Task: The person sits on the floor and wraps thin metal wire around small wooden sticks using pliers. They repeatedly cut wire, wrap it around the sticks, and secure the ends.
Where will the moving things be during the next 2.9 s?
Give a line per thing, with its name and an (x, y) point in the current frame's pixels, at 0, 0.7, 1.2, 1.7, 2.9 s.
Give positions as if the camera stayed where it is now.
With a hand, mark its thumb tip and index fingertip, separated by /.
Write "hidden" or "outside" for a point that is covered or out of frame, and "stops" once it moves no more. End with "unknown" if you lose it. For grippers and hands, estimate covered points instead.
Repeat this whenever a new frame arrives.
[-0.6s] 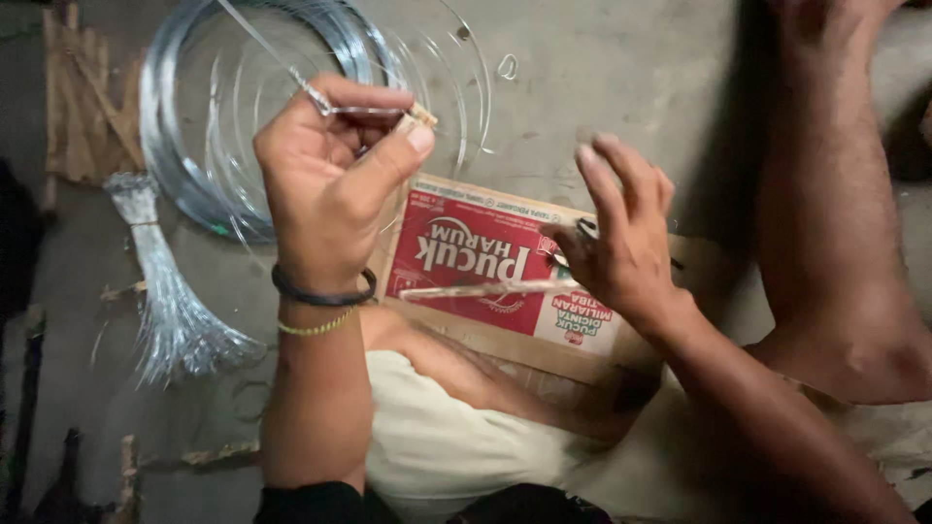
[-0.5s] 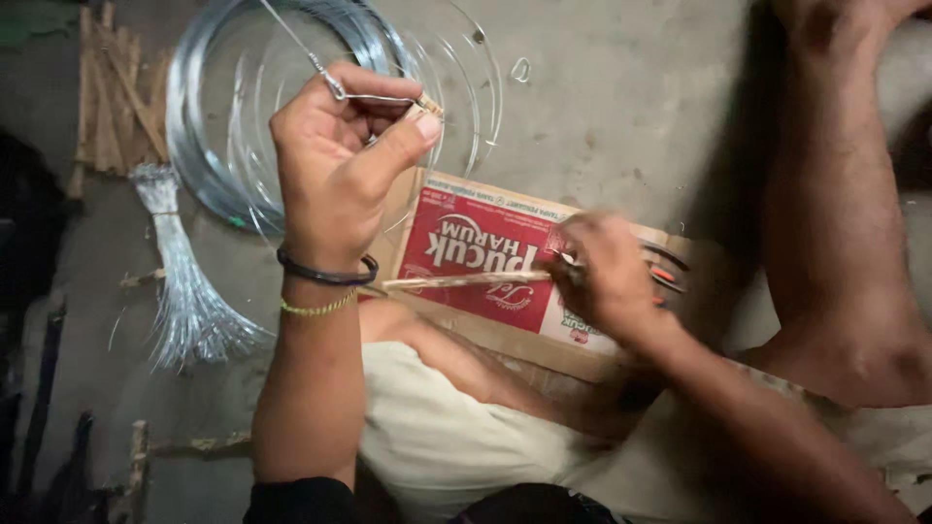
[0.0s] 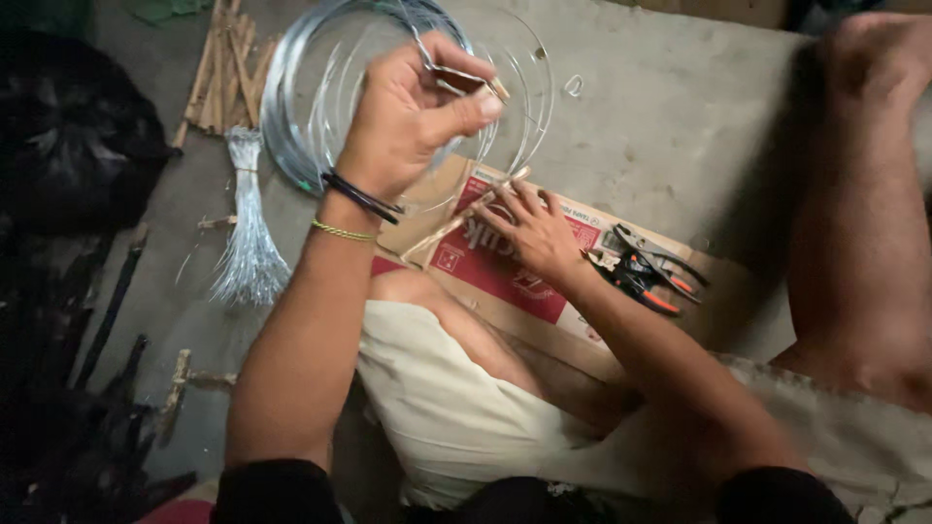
short wooden stick with twisted wire: (497, 89) (390, 138) (398, 158) (392, 162) (394, 136)
long thin wooden stick: (465, 215) (497, 258) (498, 270) (482, 285) (482, 285)
left hand: (496, 108)/(484, 81) (380, 165)/(391, 116) (391, 186)/(390, 142) (387, 187)/(387, 150) (406, 150)/(386, 132)
right hand: (519, 255)/(478, 208) (540, 258)/(513, 246) (526, 270)/(518, 256) (484, 179)/(473, 154) (510, 197)/(512, 199)

